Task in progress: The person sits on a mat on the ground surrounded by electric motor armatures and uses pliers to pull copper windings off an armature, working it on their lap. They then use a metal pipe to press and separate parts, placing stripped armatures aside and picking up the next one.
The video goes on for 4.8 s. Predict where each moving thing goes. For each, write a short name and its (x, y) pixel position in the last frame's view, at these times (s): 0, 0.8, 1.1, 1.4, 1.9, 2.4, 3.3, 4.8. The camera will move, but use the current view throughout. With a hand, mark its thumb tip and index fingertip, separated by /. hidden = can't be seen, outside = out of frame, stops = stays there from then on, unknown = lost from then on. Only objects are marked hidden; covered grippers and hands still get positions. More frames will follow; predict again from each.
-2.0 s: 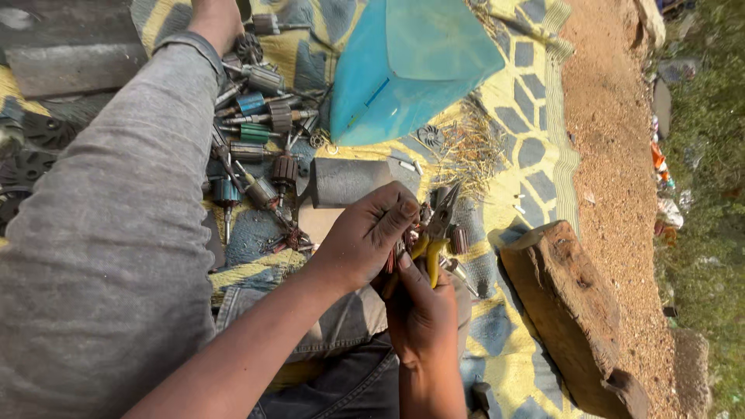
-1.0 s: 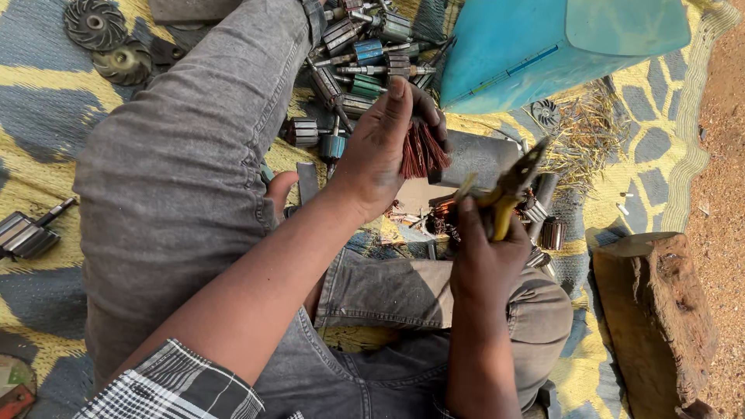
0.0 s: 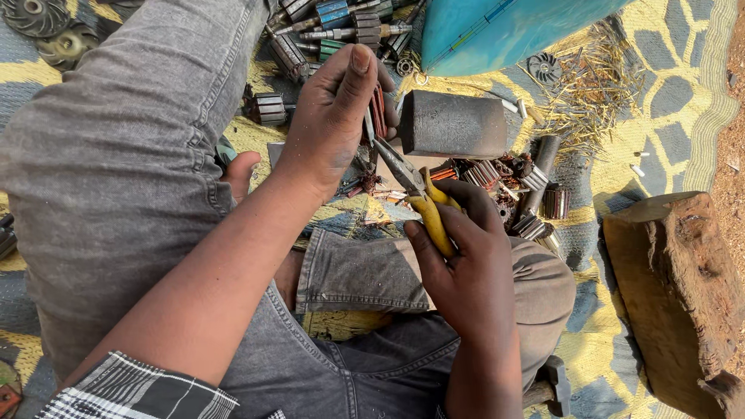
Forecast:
yellow-handled pliers: (419, 193) (431, 182) (462, 168) (449, 167) (437, 165) (628, 169) (397, 198) (423, 311)
armature with loose copper windings: (375, 111) (386, 120) (392, 138) (428, 177) (415, 187) (399, 120) (375, 131) hidden
pale insulation strip: hidden hidden hidden hidden hidden hidden (364, 127) (340, 294)
left hand: (365, 62)/(387, 89) (396, 67)/(400, 90) (396, 100)/(411, 117) (452, 163)/(428, 158) (427, 151)/(404, 170) (390, 99)/(392, 77) (378, 87)/(377, 115) unknown
right hand: (408, 227)/(420, 201) (435, 206)/(455, 204) (441, 191)/(430, 177) (416, 186)/(425, 187) (424, 206)/(416, 183) (581, 180)/(582, 152) (386, 229)/(392, 216) (416, 330)/(416, 306)

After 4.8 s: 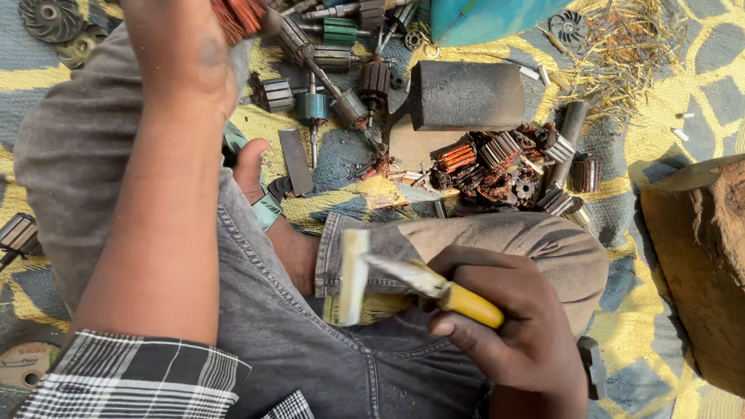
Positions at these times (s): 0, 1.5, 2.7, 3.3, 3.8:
yellow-handled pliers: (440, 291) (612, 135) (656, 124) (454, 221) (447, 186)
armature with loose copper windings: hidden (471, 92) (490, 85) (445, 84) (418, 158)
right hand: (432, 310)/(432, 286) (563, 188)/(658, 147) (549, 148)/(648, 81) (452, 242)/(471, 204) (413, 182)/(438, 123)

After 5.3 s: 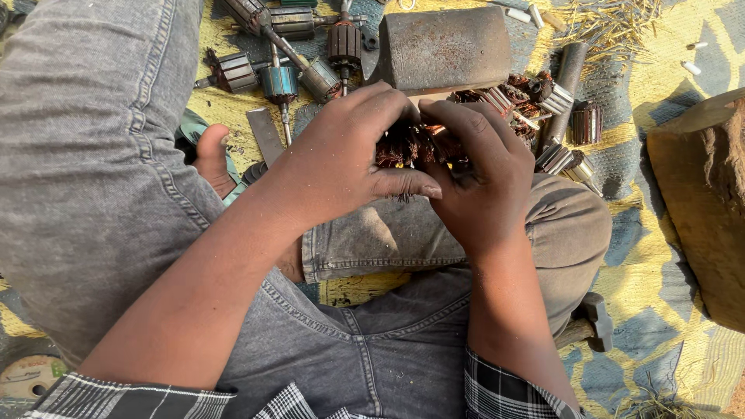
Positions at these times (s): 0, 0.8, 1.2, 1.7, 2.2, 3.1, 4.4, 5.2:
armature with loose copper windings: (413, 144) (428, 146) (420, 126) (402, 136) (415, 148) (411, 128) (408, 135) (408, 129)
left hand: (435, 194)/(419, 110) (401, 196)/(404, 172) (415, 185)/(413, 119) (436, 135)/(403, 124) (425, 92)/(394, 122) (423, 161)/(405, 98) (405, 105)/(387, 130) (401, 90)/(401, 105)
right hand: (426, 148)/(435, 111) (450, 126)/(444, 134) (441, 119)/(444, 119) (418, 134)/(430, 136) (466, 111)/(432, 116) (416, 120)/(428, 99) (405, 125)/(426, 110) (441, 99)/(433, 104)

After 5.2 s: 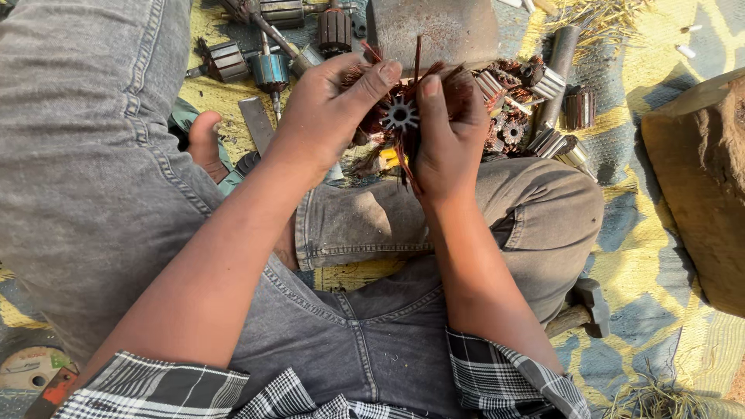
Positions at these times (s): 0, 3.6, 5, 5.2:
armature with loose copper windings: (400, 114) outside (378, 130) (393, 127)
left hand: (391, 73)/(394, 91) outside outside outside
right hand: (432, 83)/(425, 89) outside (383, 138)/(383, 130) (412, 135)/(394, 118)

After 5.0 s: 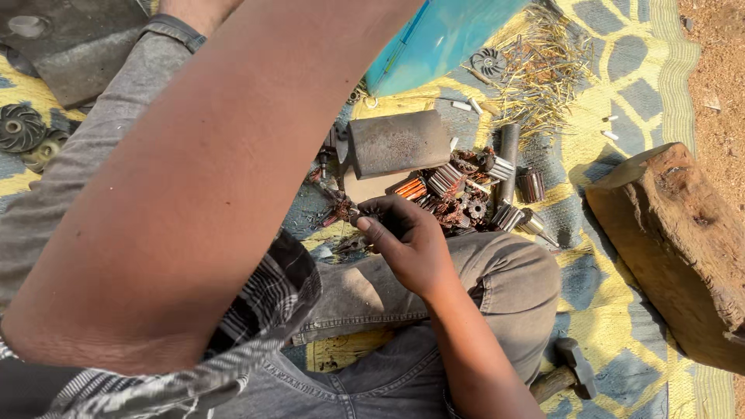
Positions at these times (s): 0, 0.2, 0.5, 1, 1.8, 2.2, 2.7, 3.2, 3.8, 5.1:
yellow-handled pliers: (369, 230) (369, 230) (369, 230) (369, 230) (369, 230) (369, 230) (369, 230) (380, 232) (469, 239) (352, 222)
dark copper-wound armature: hidden (322, 137) (322, 137) (322, 137) (322, 137) (321, 137) (314, 155) (411, 121) (424, 146) (402, 147)
metal pipe: (506, 163) (506, 163) (506, 163) (506, 163) (506, 163) (506, 163) (506, 163) (506, 163) (506, 163) (557, 161)
left hand: (435, 34)/(404, 5) (394, 84)/(361, 51) (267, 130)/(260, 112) (311, 167)/(290, 129) (307, 156)/(284, 128) (319, 161)/(296, 136) (331, 159)/(337, 161) (407, 156)/(401, 111) (423, 163)/(417, 129) (412, 175)/(408, 131)
right hand: (363, 224)/(363, 215) (387, 222)/(372, 207) (425, 233)/(422, 206) (358, 230)/(372, 195) (330, 245)/(327, 204) (411, 194)/(432, 171) (426, 183)/(436, 179) (405, 227)/(412, 198) (473, 269)/(454, 238) (565, 141)/(582, 144)

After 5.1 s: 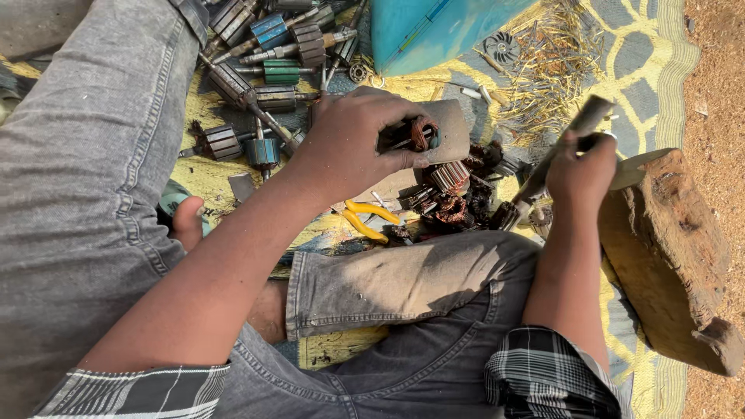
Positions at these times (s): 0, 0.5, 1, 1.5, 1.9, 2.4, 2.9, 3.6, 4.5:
dark copper-wound armature: (410, 135) (415, 133) (418, 124) (421, 128) (422, 123) (425, 124) (425, 128) (427, 116) (414, 124)
metal pipe: (556, 157) (528, 270) (640, 313) (471, 219) (474, 221) (517, 262) (642, 224) (475, 236) (474, 269)
left hand: (422, 168)/(422, 119) (426, 161)/(434, 105) (420, 158)/(425, 110) (426, 161)/(431, 119) (418, 160)/(422, 117) (422, 157)/(424, 112) (413, 146)/(433, 97) (411, 150)/(429, 103) (407, 146)/(415, 101)
right hand: (568, 139)/(584, 143) (538, 250)/(534, 245) (534, 246)/(648, 193) (499, 237)/(549, 190) (474, 231)/(531, 168) (515, 253)/(601, 195) (602, 234)/(707, 185) (469, 243)/(516, 179) (466, 242)/(520, 183)

